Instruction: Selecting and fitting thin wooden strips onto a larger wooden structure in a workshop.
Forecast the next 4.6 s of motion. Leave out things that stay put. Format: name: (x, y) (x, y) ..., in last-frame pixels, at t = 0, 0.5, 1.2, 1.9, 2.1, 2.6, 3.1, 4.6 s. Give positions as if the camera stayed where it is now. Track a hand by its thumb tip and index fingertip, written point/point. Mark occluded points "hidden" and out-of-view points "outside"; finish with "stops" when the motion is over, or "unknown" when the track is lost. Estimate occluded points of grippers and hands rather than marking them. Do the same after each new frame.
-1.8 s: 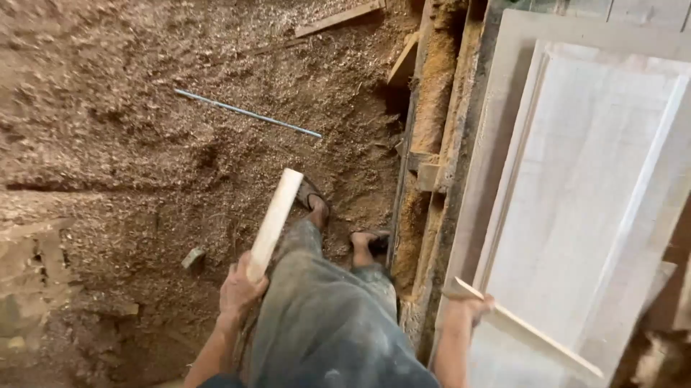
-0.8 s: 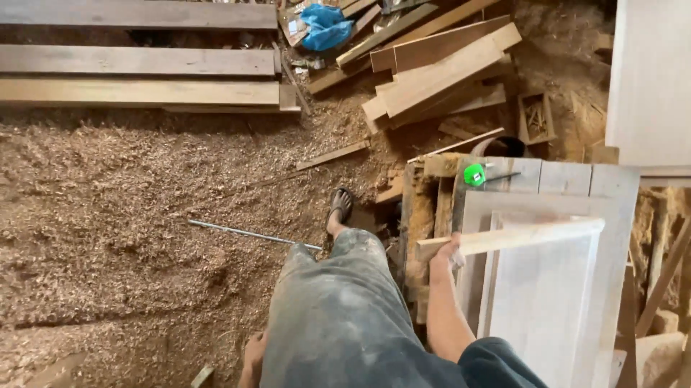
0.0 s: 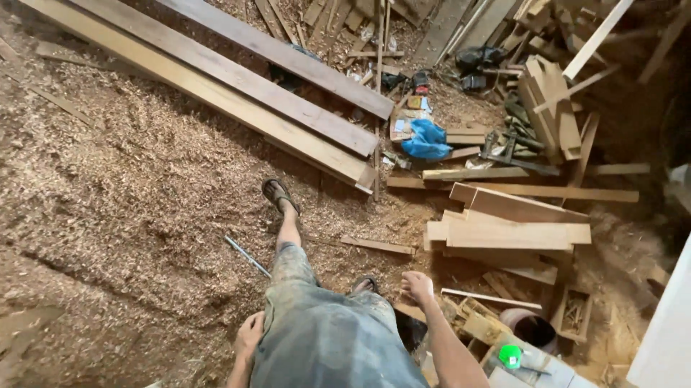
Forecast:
left hand: (262, 312)/(264, 313) (198, 155)/(198, 162) (285, 30)/(286, 43) outside outside outside outside outside
right hand: (403, 274)/(401, 275) (327, 139)/(339, 139) (347, 65)/(353, 72) outside outside outside outside outside

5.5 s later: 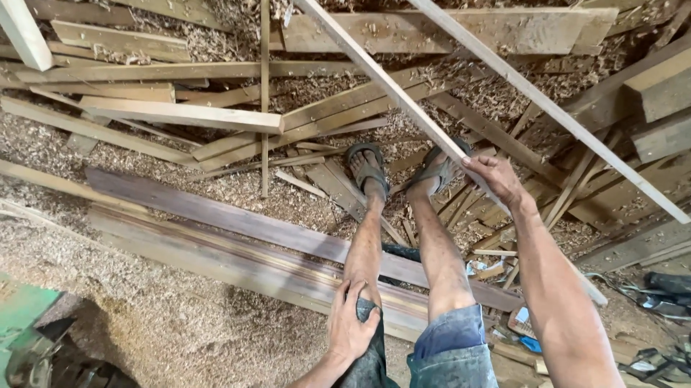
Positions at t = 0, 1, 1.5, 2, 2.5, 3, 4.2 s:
long thin pale wooden strip: (383, 81) (426, 176) outside outside hidden (485, 228) hidden
left hand: (377, 309)/(362, 282) (376, 296)/(361, 271) (535, 337)/(535, 329) outside/(646, 377) (426, 336)/(417, 302) (424, 188)/(423, 206) outside
right hand: (464, 160)/(469, 177) (514, 266)/(505, 276) outside outside outside outside outside

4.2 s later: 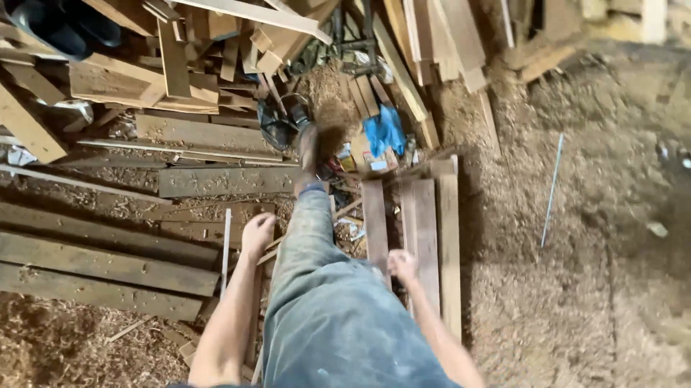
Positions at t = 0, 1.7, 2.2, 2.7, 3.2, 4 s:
long wider wooden batten: (246, 11) (339, 65) (369, 86) (359, 62) (395, 111) (389, 148)
left hand: (276, 215)/(273, 213) (351, 104)/(350, 108) (302, 43)/(305, 48) (341, 20)/(334, 39) (322, 39)/(324, 42) (317, 9)/(320, 13)
right hand: (390, 254)/(391, 253) (400, 69)/(406, 69) (434, 89)/(445, 89) (462, 90)/(468, 99) (457, 79)/(466, 87) (502, 183)/(502, 196)

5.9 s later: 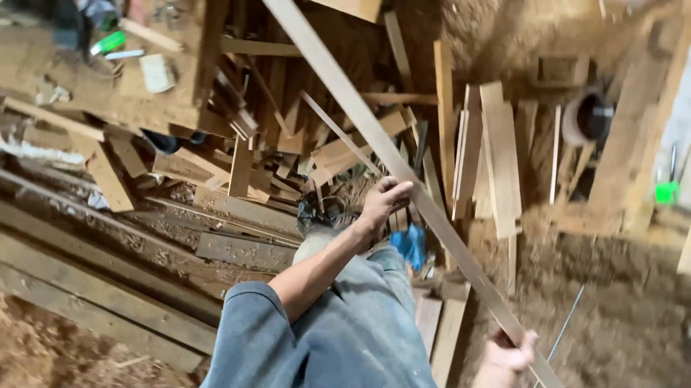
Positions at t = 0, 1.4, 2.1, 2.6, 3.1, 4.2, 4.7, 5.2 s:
long wider wooden batten: (394, 162) (402, 100) outside hidden hidden hidden hidden hidden
left hand: (416, 192)/(414, 192) (364, 70)/(355, 68) (326, 278)/(323, 276) (348, 326)/(354, 325) (345, 314)/(350, 319) (375, 278)/(362, 269) stops
right hand: (535, 332)/(529, 328) (553, 239)/(552, 231) outside outside (410, 253)/(415, 253) (405, 281)/(417, 268) stops

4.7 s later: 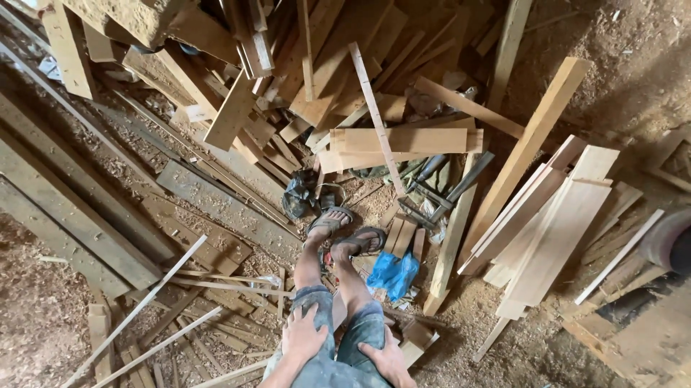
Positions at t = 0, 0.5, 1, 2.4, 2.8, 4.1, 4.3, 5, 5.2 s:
long thin strip with yellowish end: (70, 112) (70, 112) (70, 112) (70, 112) (70, 112) hidden (137, 166) (2, 110) (113, 284)
left hand: (325, 326)/(315, 303) (323, 323)/(314, 302) (321, 323)/(312, 303) (327, 323)/(320, 299) (335, 314)/(331, 298) (154, 183)/(149, 186) (161, 194)/(161, 198) (49, 238)/(25, 241) (117, 327)/(120, 296)

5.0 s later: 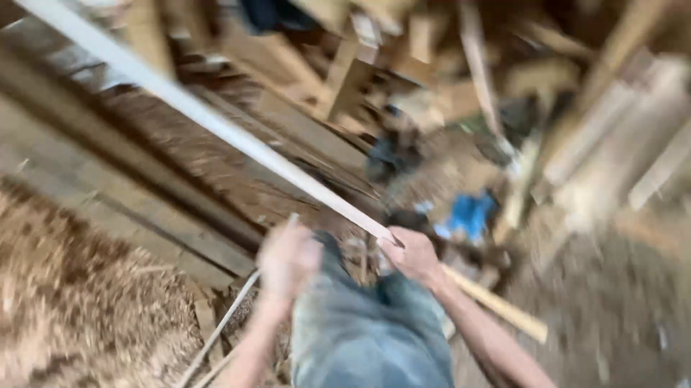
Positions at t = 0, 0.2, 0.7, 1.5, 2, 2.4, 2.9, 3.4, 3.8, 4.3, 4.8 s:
long thin strip with yellowish end: (227, 131) (516, 318) outside outside outside outside outside outside outside outside outside
left hand: (304, 231)/(290, 238) (408, 278)/(411, 252) (550, 355)/(562, 336) outside unknown
right hand: (380, 244)/(390, 245) (510, 307)/(516, 299) outside outside outside outside outside outside outside outside outside

